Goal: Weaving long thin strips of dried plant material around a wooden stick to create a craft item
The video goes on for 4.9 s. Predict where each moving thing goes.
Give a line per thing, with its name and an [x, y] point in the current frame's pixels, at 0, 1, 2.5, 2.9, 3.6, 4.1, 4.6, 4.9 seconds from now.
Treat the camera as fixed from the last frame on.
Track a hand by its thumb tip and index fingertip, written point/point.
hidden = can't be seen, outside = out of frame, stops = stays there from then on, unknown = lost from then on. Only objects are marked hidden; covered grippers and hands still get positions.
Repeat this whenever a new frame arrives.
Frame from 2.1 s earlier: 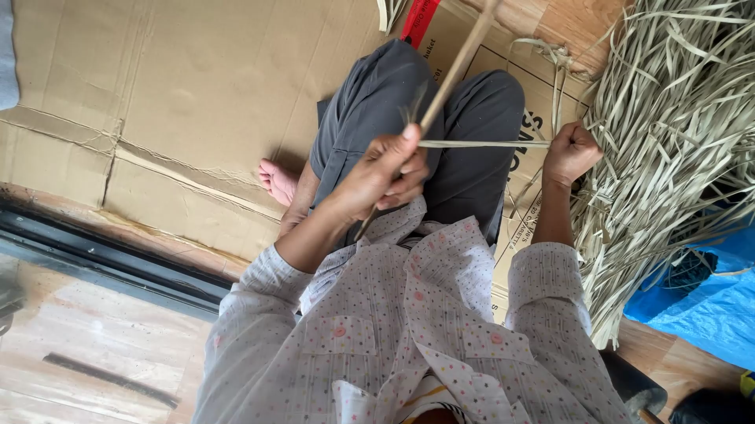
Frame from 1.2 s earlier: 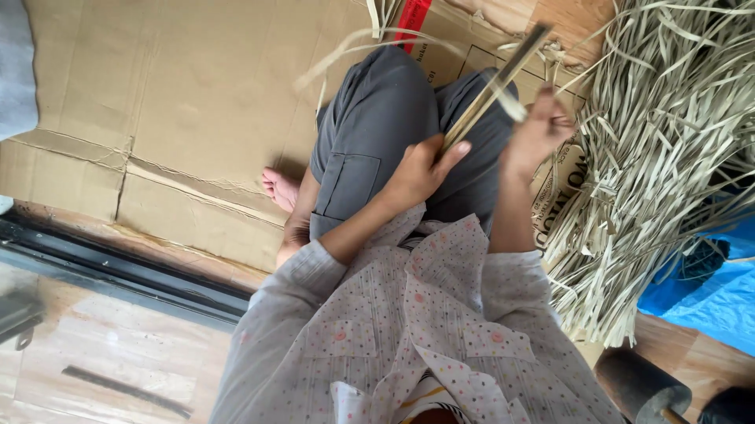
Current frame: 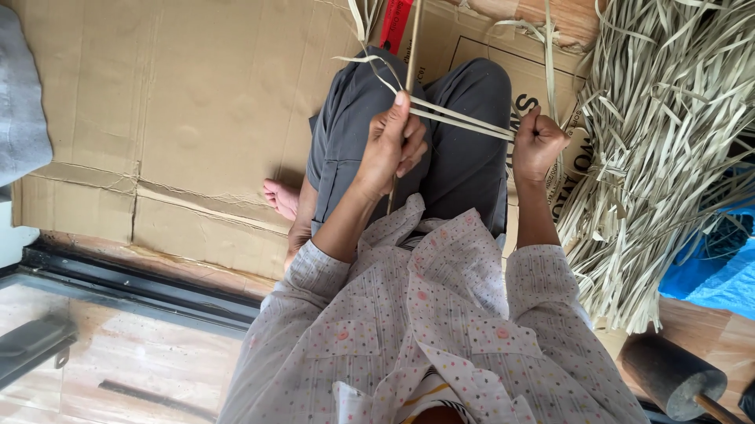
flat bamboo stick: [409, 85] [465, 97] [427, 101] [460, 103] [458, 114] [433, 102] [231, 34] [421, 141]
pair of dried leaf strips: [460, 120] [429, 111] [492, 96] [436, 123] [432, 143] [457, 89] [439, 79] [436, 60]
left hand: [397, 93]/[401, 138] [459, 129]/[446, 153] [446, 131]/[433, 147] [453, 130]/[447, 161] [445, 149]/[440, 180] [447, 145]/[428, 115] [262, 45]/[210, 15] [397, 177]/[394, 206]
right hand: [541, 107]/[528, 140] [460, 92]/[460, 133] [471, 87]/[468, 99] [455, 77]/[459, 118] [491, 64]/[488, 79] [487, 60]/[487, 89] [494, 53]/[491, 98] [506, 43]/[506, 86]

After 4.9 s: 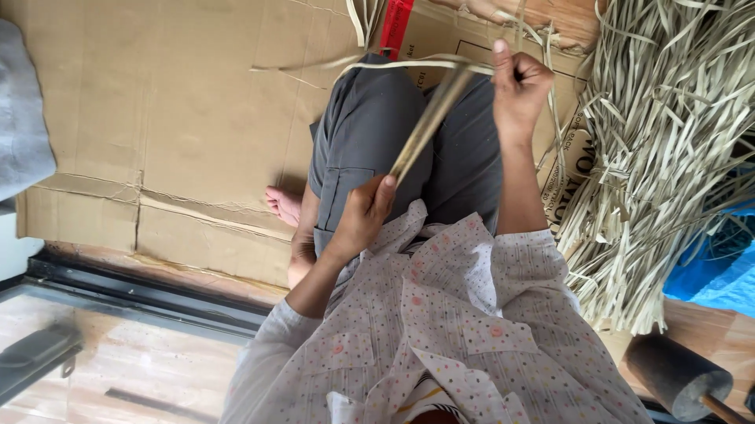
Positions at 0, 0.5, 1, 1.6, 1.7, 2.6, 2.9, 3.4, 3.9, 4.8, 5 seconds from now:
flat bamboo stick: [415, 144] [447, 78] [474, 90] [440, 93] [439, 93] [458, 90] [448, 91] [402, 92] [368, 80] [259, 67] [420, 77]
pair of dried leaf strips: [431, 62] [415, 97] [432, 106] [467, 118] [470, 118] [429, 114] [427, 115] [458, 109] [449, 103] [447, 110] [445, 103]
left hand: [391, 179]/[390, 208] [444, 99]/[450, 125] [468, 117]/[458, 136] [424, 110]/[422, 155] [421, 108]/[420, 153] [453, 114]/[450, 153] [433, 111]/[434, 157] [387, 99]/[397, 139] [353, 83]/[364, 123] [276, 92]/[281, 112] [439, 98]/[431, 81]
right hand: [499, 44]/[501, 87] [464, 80]/[455, 110] [462, 73]/[463, 118] [528, 84]/[520, 116] [538, 85]/[527, 116] [467, 83]/[469, 121] [494, 74]/[491, 111] [539, 81]/[529, 108] [562, 90]/[549, 114] [598, 111]/[585, 120] [468, 59]/[470, 95]

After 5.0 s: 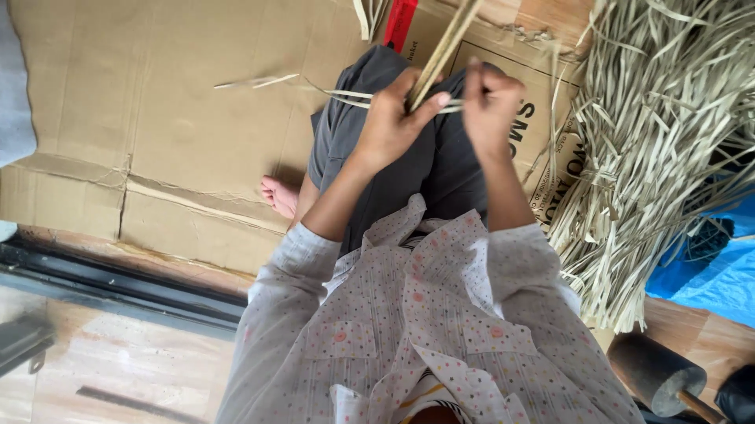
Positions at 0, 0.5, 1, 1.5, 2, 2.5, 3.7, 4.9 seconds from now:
flat bamboo stick: [427, 78] [180, 20] [408, 123] [474, 79] [497, 101] [504, 113] [297, 73] [290, 164]
pair of dried leaf strips: [448, 106] [403, 69] [397, 51] [400, 80] [441, 93] [448, 104] [404, 71] [424, 63]
left hand: [444, 99]/[437, 82] [207, 31]/[204, 31] [392, 149]/[373, 161] [471, 104]/[460, 133] [481, 131]/[459, 164] [478, 146]/[461, 184] [307, 98]/[321, 113] [278, 181]/[255, 203]
right hand: [471, 64]/[471, 100] [534, 55]/[537, 101] [528, 41]/[517, 88] [481, 74]/[478, 118] [523, 87]/[514, 115] [579, 81]/[567, 105] [537, 59]/[535, 76] [526, 43]/[525, 80]

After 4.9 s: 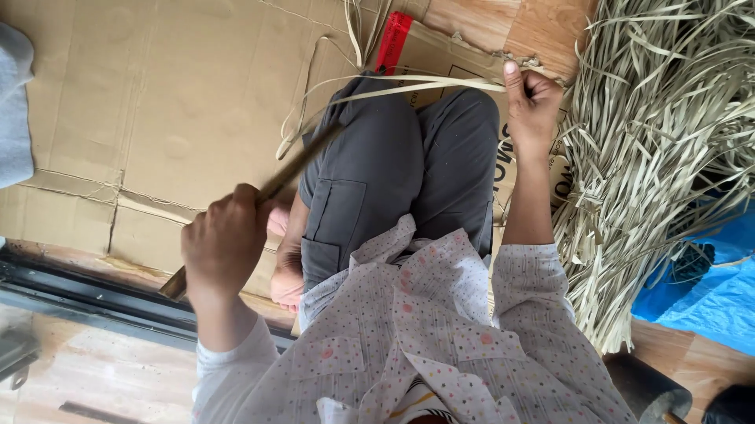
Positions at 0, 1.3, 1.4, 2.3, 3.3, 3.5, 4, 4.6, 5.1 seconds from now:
flat bamboo stick: [281, 179] [486, 139] [487, 142] [448, 127] [466, 124] [469, 128] [478, 139] [440, 135] [381, 121]
pair of dried leaf strips: [413, 84] [431, 134] [427, 140] [461, 144] [430, 127] [432, 130] [438, 144] [480, 145] [480, 129]
left hand: [269, 196]/[246, 217] [481, 169]/[461, 190] [480, 173]/[461, 191] [431, 143]/[428, 187] [453, 153]/[430, 181] [455, 157]/[430, 185] [460, 169]/[436, 199] [417, 157]/[413, 202] [361, 142]/[371, 191]
right hand: [510, 66]/[510, 100] [496, 131]/[475, 167] [496, 135]/[478, 171] [551, 103]/[536, 130] [506, 116]/[472, 133] [488, 119]/[464, 148] [483, 102]/[468, 141] [577, 83]/[563, 117] [626, 75]/[607, 107]

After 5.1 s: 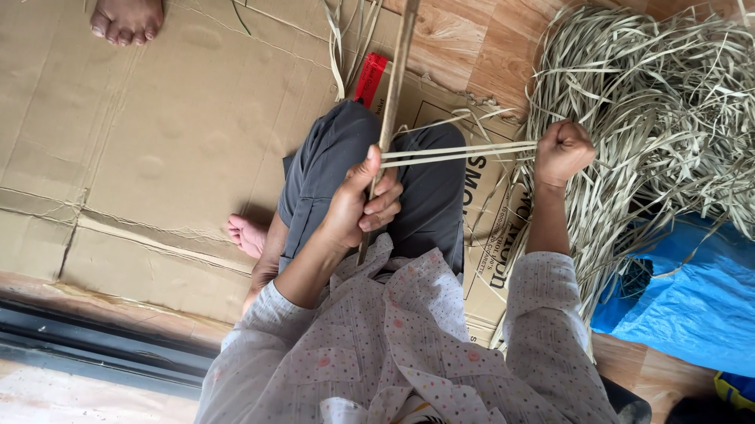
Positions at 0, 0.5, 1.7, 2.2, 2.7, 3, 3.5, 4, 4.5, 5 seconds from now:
flat bamboo stick: [387, 130] [347, 115] [238, 78] [294, 137] [432, 107] [301, 53] [313, 94] [426, 123] [451, 141] [398, 115]
pair of dried leaf strips: [460, 152] [464, 143] [382, 126] [389, 102] [359, 99] [360, 87] [351, 73] [338, 81] [353, 89] [356, 103]
left hand: [368, 147]/[372, 193] [327, 123]/[339, 169] [246, 107]/[234, 103] [264, 163]/[291, 151] [428, 128]/[421, 151] [296, 62]/[313, 93] [317, 94]/[337, 105] [432, 143]/[431, 163] [443, 161]/[432, 187] [390, 133]/[394, 170]
right hand: [569, 122]/[556, 146] [621, 131]/[605, 152] [493, 109]/[499, 156] [534, 92]/[526, 133] [465, 127]/[455, 143] [489, 166]/[486, 170] [481, 140]/[469, 140] [448, 147]/[437, 145] [455, 138]/[447, 139] [506, 126]/[497, 127]

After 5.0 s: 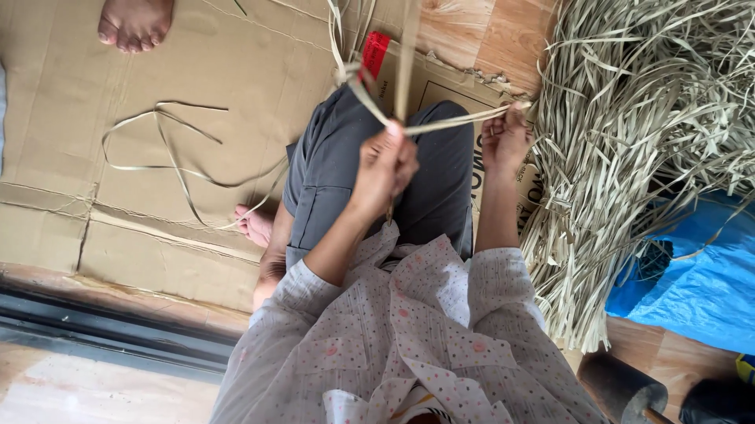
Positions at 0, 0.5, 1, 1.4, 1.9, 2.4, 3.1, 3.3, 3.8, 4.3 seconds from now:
flat bamboo stick: [401, 104] [447, 98] [452, 99] [473, 117] [474, 127] [401, 111] [417, 92] [436, 101] [439, 114] [418, 93]
pair of dried leaf strips: [360, 92] [349, 40] [350, 51] [352, 58] [420, 92] [369, 96] [394, 119] [408, 122] [455, 130] [455, 125]
left hand: [393, 123]/[399, 161] [451, 120]/[451, 146] [458, 118]/[456, 148] [463, 140]/[454, 172] [461, 150]/[452, 185] [390, 126]/[398, 164] [412, 113]/[412, 157] [440, 126]/[431, 153] [426, 134]/[427, 171] [409, 115]/[414, 152]
right hand: [520, 106]/[510, 108] [474, 113]/[474, 105] [476, 118]/[470, 114] [495, 112]/[481, 111] [549, 88]/[537, 91] [578, 102]/[570, 100] [466, 139]/[443, 125] [444, 134]/[437, 136] [503, 108]/[494, 109] [501, 129]/[447, 100]

